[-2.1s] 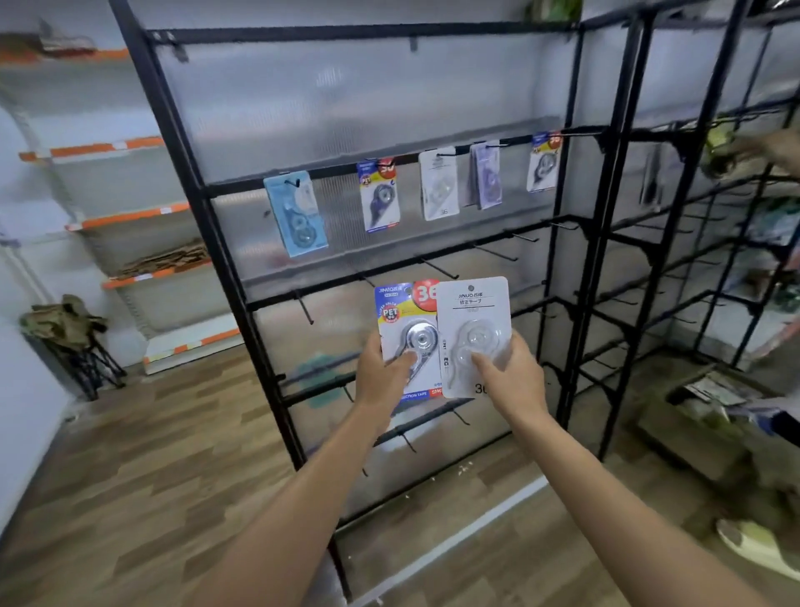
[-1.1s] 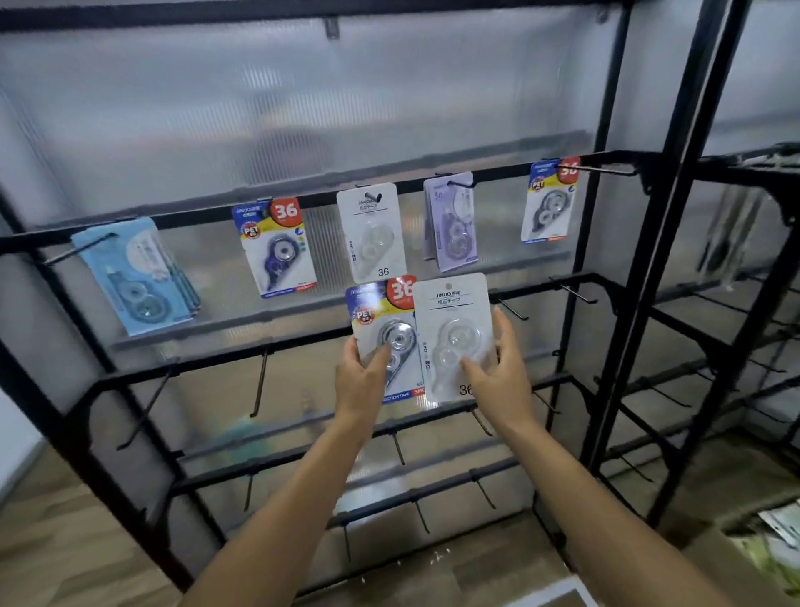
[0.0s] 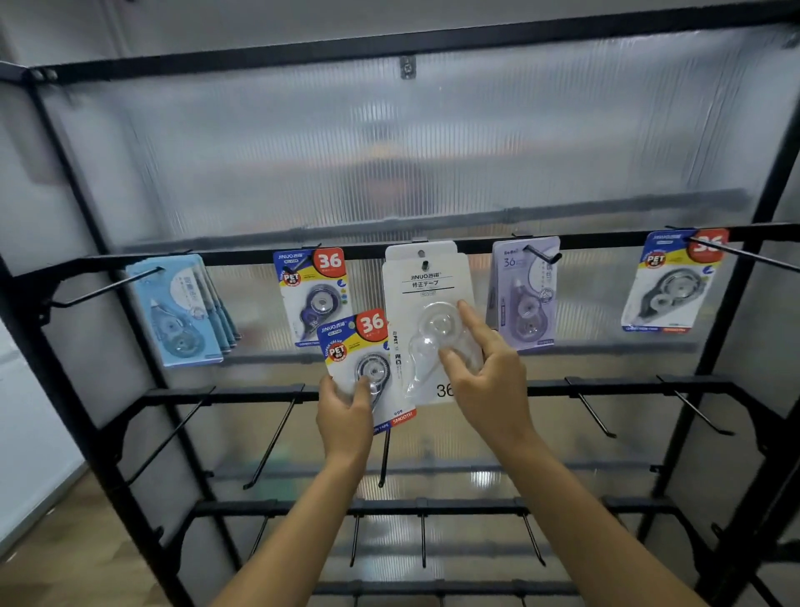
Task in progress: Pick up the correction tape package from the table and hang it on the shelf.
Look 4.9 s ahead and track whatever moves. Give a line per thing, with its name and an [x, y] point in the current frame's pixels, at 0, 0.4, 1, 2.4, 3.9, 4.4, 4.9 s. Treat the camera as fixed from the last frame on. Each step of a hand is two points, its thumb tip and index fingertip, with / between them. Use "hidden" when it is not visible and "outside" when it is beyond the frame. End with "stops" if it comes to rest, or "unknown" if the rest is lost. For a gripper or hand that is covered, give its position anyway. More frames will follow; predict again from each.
white correction tape package: [431, 328] [425, 301] [415, 307] stops
blue and red correction tape package: [365, 369] [351, 373] [502, 373] [733, 336] hidden hidden hidden
left hand: [363, 376]/[354, 371] [346, 379]/[335, 374] [496, 379]/[483, 365] [672, 376]/[670, 360] outside unknown
right hand: [441, 346]/[460, 298] [430, 318]/[451, 279] [539, 341]/[538, 333] outside outside unknown

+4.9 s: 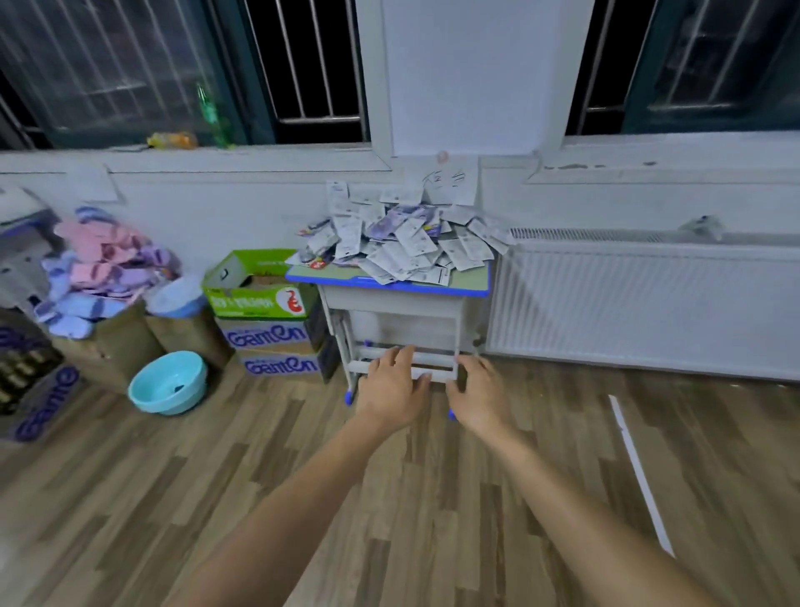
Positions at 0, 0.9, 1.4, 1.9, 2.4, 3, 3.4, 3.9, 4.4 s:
purple correction tape package: [394, 221] [394, 221] [394, 221] [393, 209] [394, 185] [479, 203] [590, 289] outside hidden
white correction tape package: hidden [410, 233] [410, 233] [409, 219] [410, 181] [501, 225] [599, 317] outside hidden
left hand: [427, 372]/[409, 345] [390, 240]/[380, 230] [390, 225]/[379, 223] [395, 221]/[378, 211] [399, 189]/[393, 188] [475, 207]/[476, 208] [587, 286]/[590, 300] outside unknown
right hand: [449, 377]/[455, 356] [409, 244]/[416, 237] [412, 227]/[423, 224] [413, 210]/[419, 201] [414, 170]/[411, 167] [504, 214]/[497, 223] [584, 310]/[599, 305] outside unknown

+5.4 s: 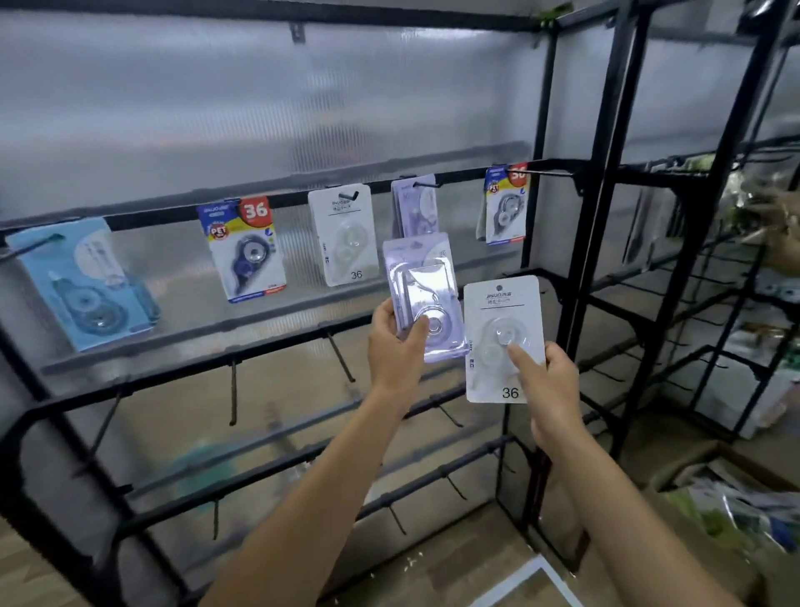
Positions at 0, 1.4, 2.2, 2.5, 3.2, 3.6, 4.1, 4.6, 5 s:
purple correction tape package: [425, 298] [447, 229] [426, 218] [426, 218] [426, 218] [426, 218] hidden hidden hidden
white correction tape package: [504, 339] [498, 273] [410, 249] [376, 239] [354, 233] [356, 236] hidden hidden hidden
left hand: [427, 318]/[411, 301] [453, 238]/[434, 229] [369, 261]/[375, 264] [331, 267]/[345, 264] [343, 283]/[342, 278] [335, 345]/[328, 337] outside unknown
right hand: [509, 343]/[513, 341] [493, 281]/[495, 279] [428, 249]/[421, 246] [385, 246]/[388, 238] [364, 252]/[373, 269] [359, 346]/[356, 334] outside unknown

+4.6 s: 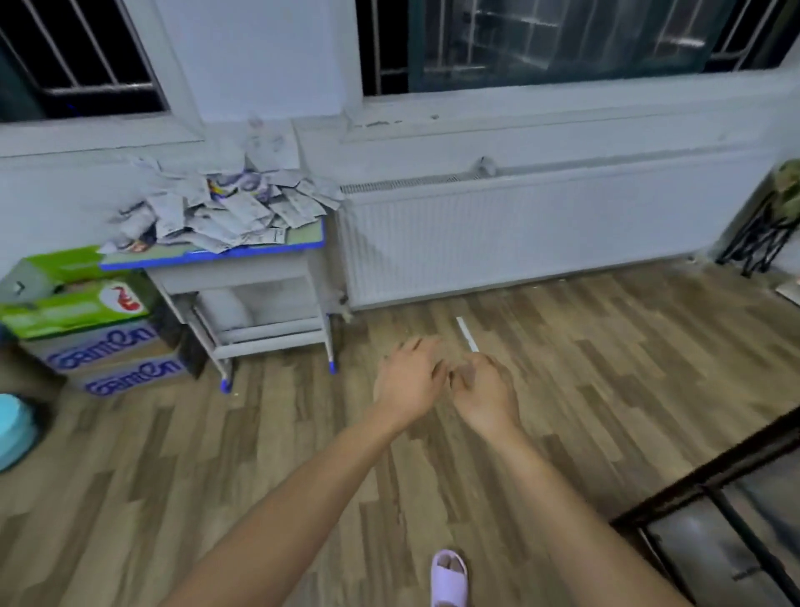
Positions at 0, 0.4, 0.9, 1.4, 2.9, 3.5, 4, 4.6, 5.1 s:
white correction tape package: hidden hidden hidden hidden [263, 162] [353, 193] [471, 282] outside outside
white correction tape package: hidden hidden hidden hidden [238, 163] [336, 176] [462, 250] [792, 450] outside
left hand: [443, 359]/[440, 334] [356, 270]/[347, 257] [273, 224]/[259, 210] [220, 226]/[225, 205] [227, 169]/[225, 172] [330, 177]/[330, 179] [454, 248]/[458, 252] [768, 437]/[773, 435] outside
right hand: [457, 372]/[463, 360] [373, 277]/[376, 267] [287, 228]/[292, 224] [269, 208]/[267, 204] [271, 150]/[265, 153] [366, 188]/[355, 187] [490, 285]/[476, 277] outside unknown

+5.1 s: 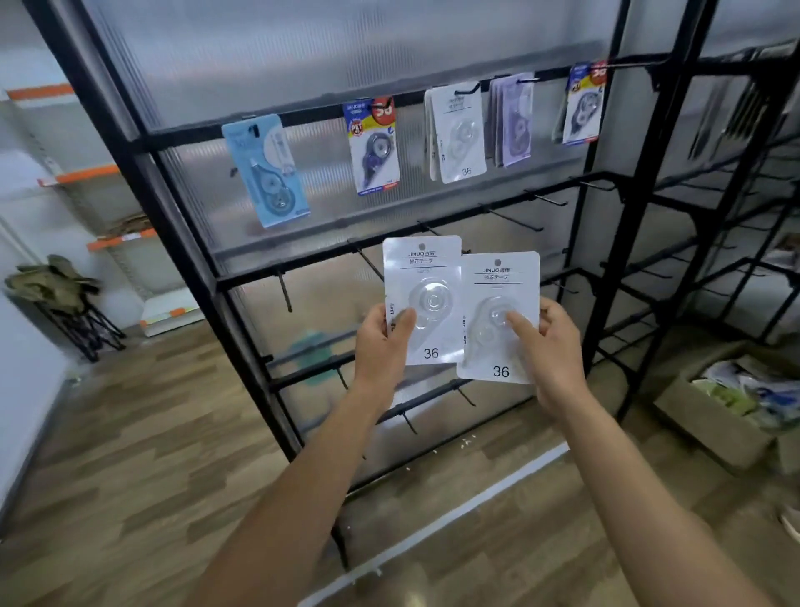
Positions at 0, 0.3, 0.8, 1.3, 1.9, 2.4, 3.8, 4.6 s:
white correction tape package: [499, 317] [545, 249] [507, 154] [482, 134] hidden hidden hidden hidden
white correction tape package: [422, 300] [467, 239] [443, 178] [425, 160] [480, 125] [476, 137] hidden hidden
left hand: [411, 311]/[410, 308] [456, 249]/[456, 245] [438, 187]/[440, 187] [419, 170]/[420, 173] [472, 130]/[448, 110] [476, 136]/[465, 122] [386, 366]/[348, 352] unknown
right hand: [507, 310]/[515, 301] [558, 239]/[575, 217] [518, 143]/[524, 122] [493, 120]/[490, 108] [472, 140]/[468, 125] [497, 139]/[489, 127] [391, 346]/[371, 339] unknown

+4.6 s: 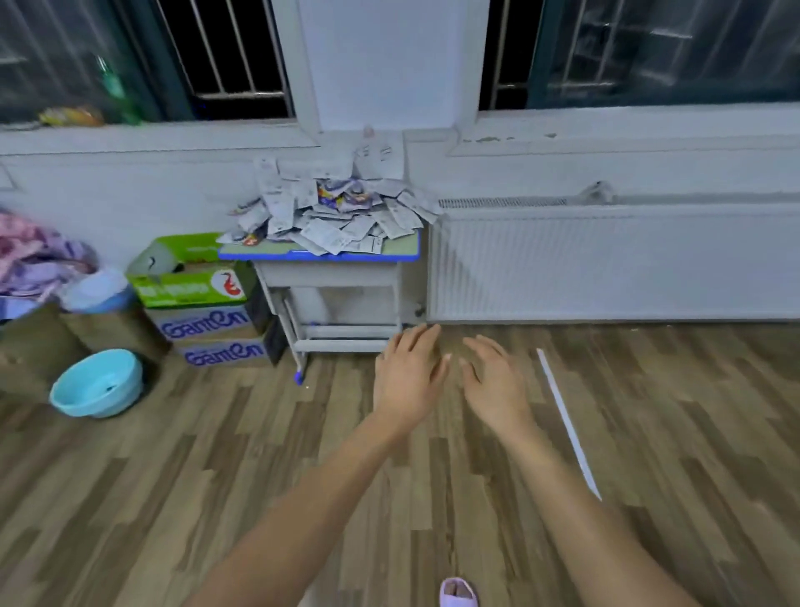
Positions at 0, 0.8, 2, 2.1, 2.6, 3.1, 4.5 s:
beige correction tape package: hidden hidden [324, 247] [321, 243] [367, 182] [406, 218] outside
teal panda correction tape package: hidden [352, 220] [357, 231] [347, 227] [357, 203] [393, 237] hidden
left hand: [447, 352]/[435, 324] [326, 250]/[316, 229] [323, 235]/[331, 223] [322, 227]/[331, 218] [356, 193]/[349, 199] [393, 223]/[400, 231] outside
right hand: [465, 360]/[465, 337] [350, 251]/[353, 246] [370, 236]/[364, 232] [370, 223]/[363, 223] [371, 189]/[376, 180] [417, 225]/[433, 221] unknown

